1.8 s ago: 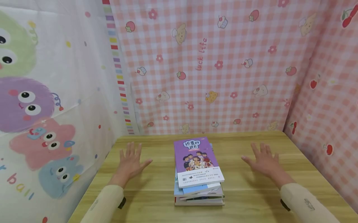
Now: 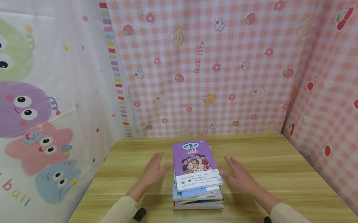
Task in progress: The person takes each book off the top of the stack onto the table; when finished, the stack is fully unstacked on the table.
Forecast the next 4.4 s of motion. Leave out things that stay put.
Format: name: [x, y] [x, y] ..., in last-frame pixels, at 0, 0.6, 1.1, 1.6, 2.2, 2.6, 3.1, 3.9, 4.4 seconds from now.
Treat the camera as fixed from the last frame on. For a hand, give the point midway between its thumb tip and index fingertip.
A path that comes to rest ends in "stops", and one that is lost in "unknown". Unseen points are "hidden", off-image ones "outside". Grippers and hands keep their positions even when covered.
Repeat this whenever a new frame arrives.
purple book with white band: [195, 164] [195, 164] [195, 164] [195, 163] [190, 163] [190, 163] [190, 164] [188, 164] [187, 164]
left hand: [167, 154] [173, 163] [178, 170] [178, 173] [170, 170] [172, 172] [171, 172] [169, 171] [167, 170]
right hand: [220, 161] [216, 171] [216, 177] [216, 177] [215, 179] [217, 182] [218, 184] stops

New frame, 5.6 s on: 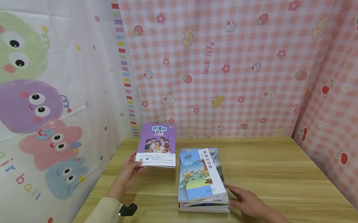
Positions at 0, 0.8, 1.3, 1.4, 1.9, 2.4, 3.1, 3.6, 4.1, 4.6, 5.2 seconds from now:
purple book with white band: [157, 144] [141, 152] [138, 153] stops
small blue book with field picture: [202, 172] [202, 172] [202, 172] [202, 172] [202, 172] [202, 172] [202, 172] [202, 173] [201, 172] [197, 171] [194, 172]
left hand: [142, 155] [127, 160] [123, 161] [122, 160] [127, 154] [147, 155] [175, 169] [183, 176] [187, 180] [181, 179] [178, 178]

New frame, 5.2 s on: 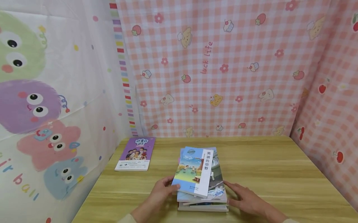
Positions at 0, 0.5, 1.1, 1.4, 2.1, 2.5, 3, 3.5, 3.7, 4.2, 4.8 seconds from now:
small blue book with field picture: [193, 171] [187, 170] [184, 169] [178, 162] [160, 144] [162, 148] [163, 153] stops
left hand: [177, 177] [169, 174] [166, 173] [161, 167] [148, 152] [152, 154] [154, 156] [154, 155] [154, 155] [157, 152] [165, 159]

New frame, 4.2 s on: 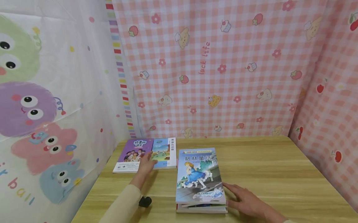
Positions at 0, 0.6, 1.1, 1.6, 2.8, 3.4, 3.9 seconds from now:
large fairy tale book with girl in blue dress: [199, 175] [199, 175] [199, 175] [196, 178] [196, 176] [191, 175] [180, 171]
left hand: [155, 153] [163, 160] [169, 171] [177, 180] [176, 179] [170, 177] [160, 174]

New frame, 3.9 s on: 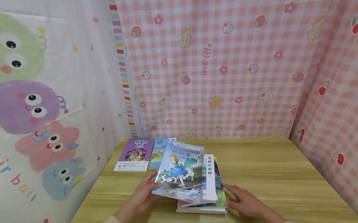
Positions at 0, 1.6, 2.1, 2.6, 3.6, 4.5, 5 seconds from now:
large fairy tale book with girl in blue dress: [180, 170] hidden hidden [117, 194] stops
small pink book with whale picture: [208, 178] [208, 178] [208, 178] [208, 178] [208, 178] [208, 178] [200, 177]

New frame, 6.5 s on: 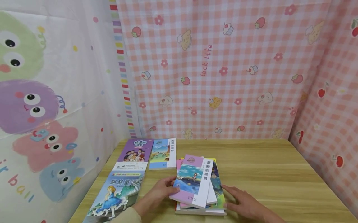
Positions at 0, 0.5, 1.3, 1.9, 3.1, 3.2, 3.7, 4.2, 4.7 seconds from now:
small pink book with whale picture: [192, 180] [186, 184] [179, 183] [160, 180] [159, 191] stops
left hand: [178, 180] [173, 183] [165, 181] [147, 181] [147, 189] [147, 189] [146, 185] [147, 181] [148, 182]

